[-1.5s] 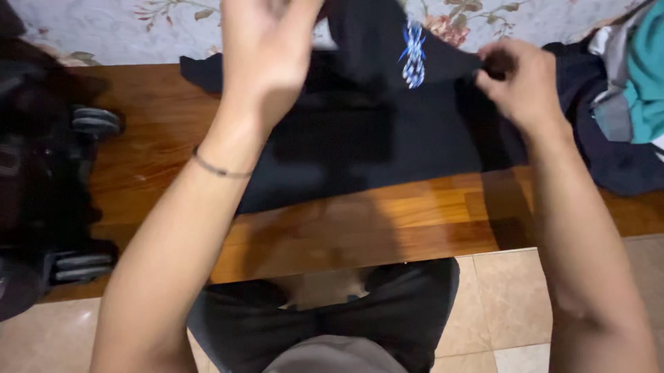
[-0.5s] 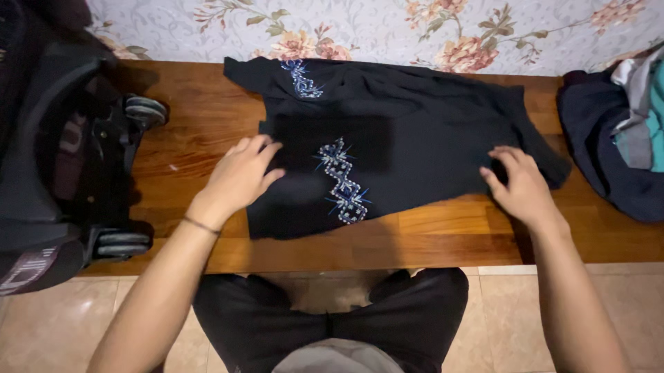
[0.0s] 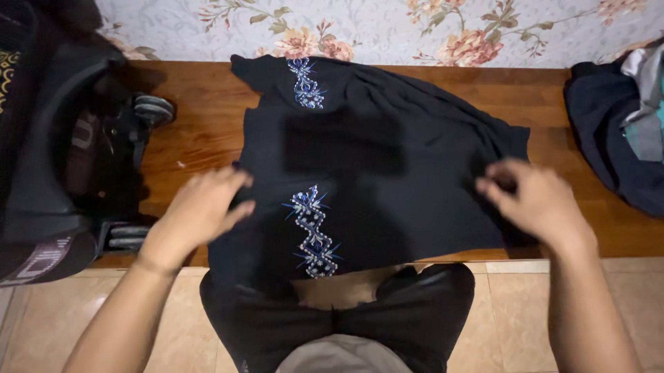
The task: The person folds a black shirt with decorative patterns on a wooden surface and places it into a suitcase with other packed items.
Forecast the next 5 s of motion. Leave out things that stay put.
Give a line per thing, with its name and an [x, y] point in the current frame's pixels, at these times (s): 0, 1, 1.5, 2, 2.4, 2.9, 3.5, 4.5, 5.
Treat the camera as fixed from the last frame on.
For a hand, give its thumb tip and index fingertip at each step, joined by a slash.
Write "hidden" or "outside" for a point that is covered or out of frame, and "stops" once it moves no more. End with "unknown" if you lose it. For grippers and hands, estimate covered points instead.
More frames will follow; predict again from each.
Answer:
black shirt with blue and white pattern: [376, 171] [385, 161] [385, 161] [385, 167] [387, 168] [377, 157] [375, 160] [380, 149] [379, 148]
left hand: [250, 208]/[251, 180] [297, 120]/[292, 107] [273, 63]/[271, 64] [283, 93]/[265, 77] [270, 90]/[269, 82] [300, 104]/[285, 96] [239, 191]/[240, 183] [237, 175]/[235, 158] [280, 90]/[283, 55]
right hand: [481, 187]/[493, 175] [452, 83]/[460, 75] [504, 63]/[497, 75] [495, 81]/[495, 67] [520, 94]/[523, 90] [388, 163]/[392, 144] [410, 152]/[408, 144] [417, 195]/[414, 187] [394, 79]/[399, 63]

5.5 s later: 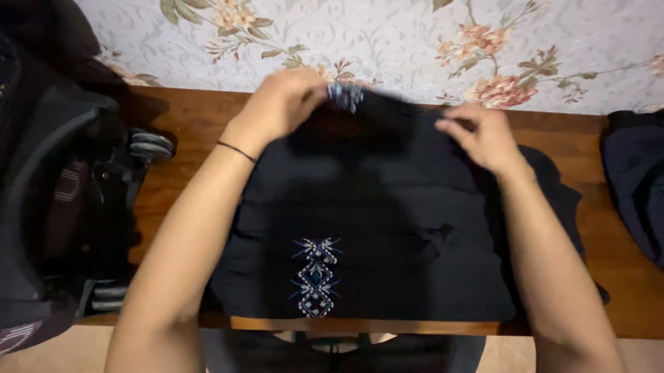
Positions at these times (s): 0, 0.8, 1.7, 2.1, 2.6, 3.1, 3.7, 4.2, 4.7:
black shirt with blue and white pattern: [394, 212] [394, 214] [397, 220] [399, 197] [403, 203] [396, 207] [399, 208] [405, 201] [406, 197]
left hand: [323, 97]/[330, 84] [302, 116]/[314, 98] [293, 177]/[296, 162] [347, 72]/[331, 60] [305, 105]/[316, 93] [257, 83]/[253, 74] [273, 147]/[268, 131] [328, 180]/[330, 143] [338, 206]/[330, 191]
right hand: [440, 127]/[446, 117] [452, 116]/[456, 104] [451, 202]/[452, 190] [494, 126]/[496, 140] [437, 176]/[447, 140] [450, 162]/[454, 145] [479, 147]/[483, 133] [443, 180]/[449, 153] [436, 170]/[441, 170]

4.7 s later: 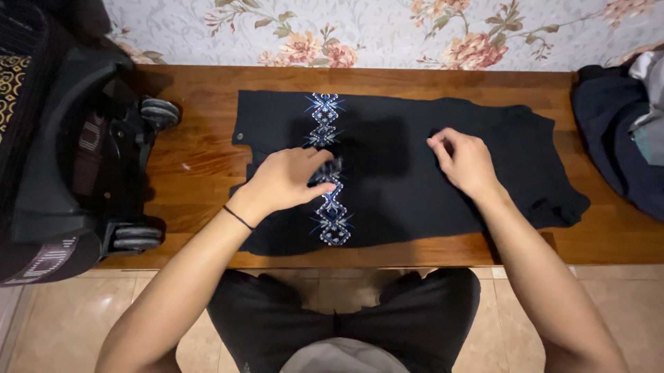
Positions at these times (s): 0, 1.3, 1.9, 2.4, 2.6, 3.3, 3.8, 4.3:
black shirt with blue and white pattern: [399, 171] [390, 174] [396, 177] [398, 177] [400, 177] [397, 175] [388, 180] [399, 179]
left hand: [330, 182]/[322, 167] [283, 196]/[274, 187] [294, 186]/[286, 171] [293, 188]/[288, 177] [286, 186]/[285, 175] [286, 201]/[290, 174] [323, 231]/[311, 181] [361, 249]/[366, 191]
right hand: [430, 142]/[435, 143] [402, 164]/[407, 145] [405, 147]/[409, 135] [394, 149]/[393, 139] [401, 141]/[401, 135] [413, 155]/[410, 137] [428, 172]/[455, 139] [371, 201]/[406, 159]

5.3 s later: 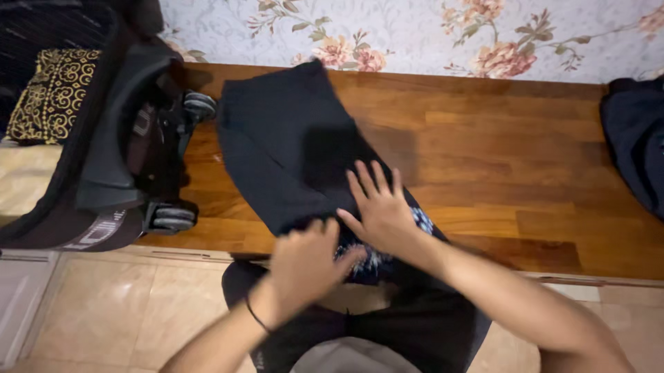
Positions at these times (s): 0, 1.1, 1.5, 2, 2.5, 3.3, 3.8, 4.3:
black shirt with blue and white pattern: [316, 176] [360, 166] [346, 154] [334, 148] [333, 157] [326, 157] [322, 159] [393, 158]
left hand: [361, 258]/[328, 239] [291, 181]/[265, 143] [273, 174]/[248, 141] [381, 142]/[379, 128] [378, 149]/[378, 141] [447, 234]/[456, 205] [477, 190]/[475, 183] [512, 164]/[509, 154]
right hand: [340, 213]/[351, 170] [424, 182]/[431, 141] [437, 138]/[440, 120] [467, 110]/[489, 106] [474, 131]/[475, 133] [452, 121]/[463, 106] [456, 129]/[465, 121] [526, 81]/[527, 72]

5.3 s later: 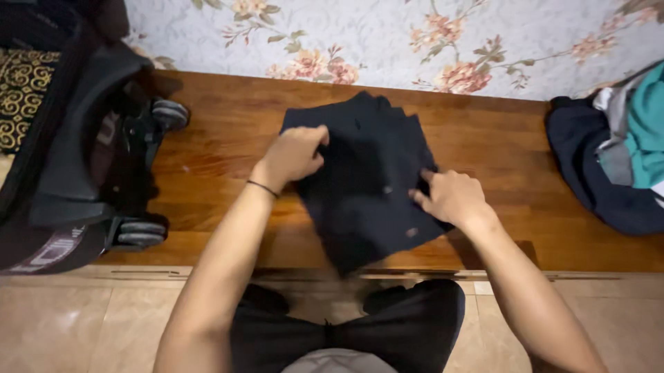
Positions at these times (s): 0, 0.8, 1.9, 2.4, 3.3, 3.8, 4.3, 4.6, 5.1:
black shirt with blue and white pattern: [365, 178] [368, 191] [376, 202] [360, 200] [370, 175] [369, 176] [372, 175] [370, 176] [346, 152]
left hand: [318, 157]/[323, 145] [339, 156]/[322, 132] [337, 141]/[336, 120] [361, 166]/[346, 132] [372, 178]/[370, 152] [387, 233]/[387, 183] [386, 202]/[380, 158] [380, 209]/[375, 157] [327, 178]/[343, 140]
right hand: [414, 196]/[426, 176] [384, 156]/[397, 135] [409, 143]/[420, 130] [366, 165]/[376, 135] [381, 163]/[393, 127] [382, 157]/[393, 129] [443, 118]/[439, 119] [452, 119]/[443, 124] [450, 120]/[442, 127]

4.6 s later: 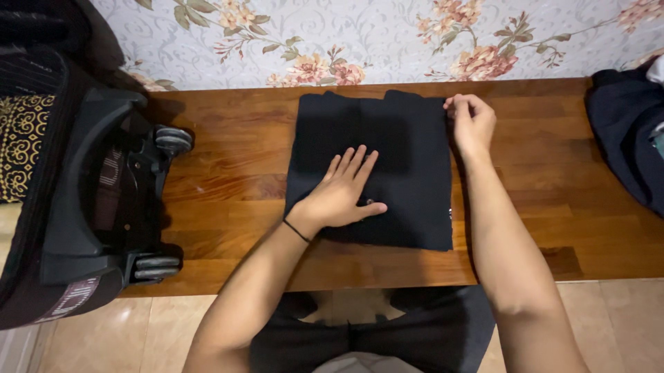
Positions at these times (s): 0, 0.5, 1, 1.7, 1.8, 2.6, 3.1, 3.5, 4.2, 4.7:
black shirt with blue and white pattern: [370, 171] [343, 148] [330, 144] [329, 144] [329, 146] [325, 140] [327, 139] [323, 138] [322, 144] [341, 182]
left hand: [383, 209]/[373, 151] [324, 179]/[337, 136] [380, 172]/[368, 167] [371, 161]/[369, 157] [372, 160]/[369, 157] [362, 199]/[356, 169] [335, 183]/[341, 169] [335, 193]/[343, 185] [366, 199]/[363, 158] [421, 237]/[400, 196]
right hand: [459, 96]/[449, 102] [457, 96]/[449, 106] [437, 107]/[432, 116] [358, 217]/[352, 198] [355, 205]/[352, 194] [386, 175]/[382, 166] [395, 160]/[389, 151] [394, 147]/[390, 145] [415, 157]/[407, 143] [363, 167]/[381, 130]

